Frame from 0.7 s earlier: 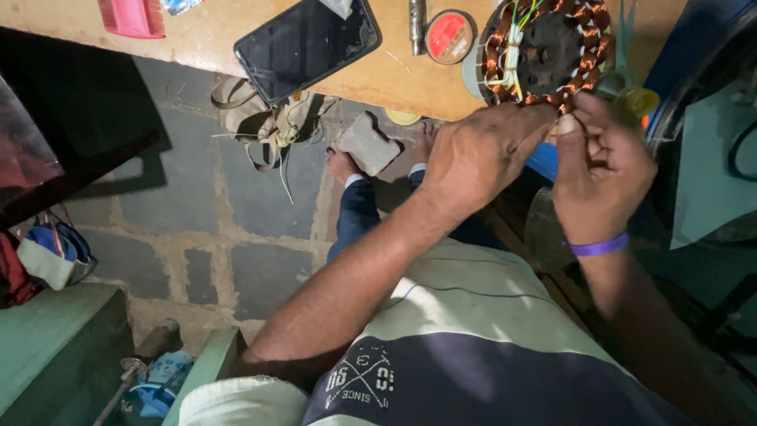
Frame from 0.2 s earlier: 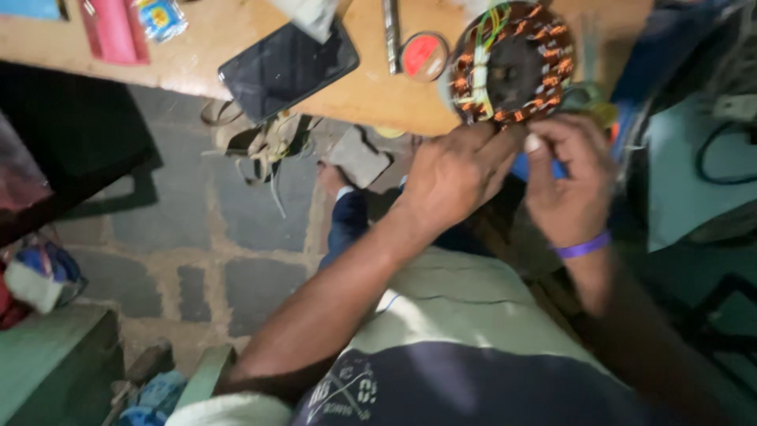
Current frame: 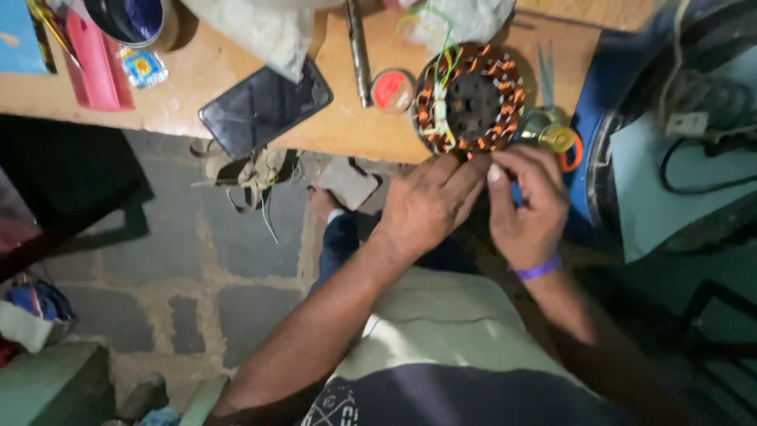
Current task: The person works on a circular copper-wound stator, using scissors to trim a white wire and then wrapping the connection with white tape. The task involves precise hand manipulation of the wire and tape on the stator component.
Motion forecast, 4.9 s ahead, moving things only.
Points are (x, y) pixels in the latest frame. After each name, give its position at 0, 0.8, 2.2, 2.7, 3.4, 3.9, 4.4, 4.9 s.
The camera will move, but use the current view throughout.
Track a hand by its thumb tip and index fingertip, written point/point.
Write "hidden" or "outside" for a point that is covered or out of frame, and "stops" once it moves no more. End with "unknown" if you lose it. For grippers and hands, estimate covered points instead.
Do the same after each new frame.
right hand: (494, 171)/(497, 157) (504, 177)/(507, 167) (501, 178)/(513, 164) (504, 171)/(515, 158) (506, 177)/(509, 168) (506, 178)/(508, 171) (504, 184)/(500, 180) (508, 178)/(500, 177)

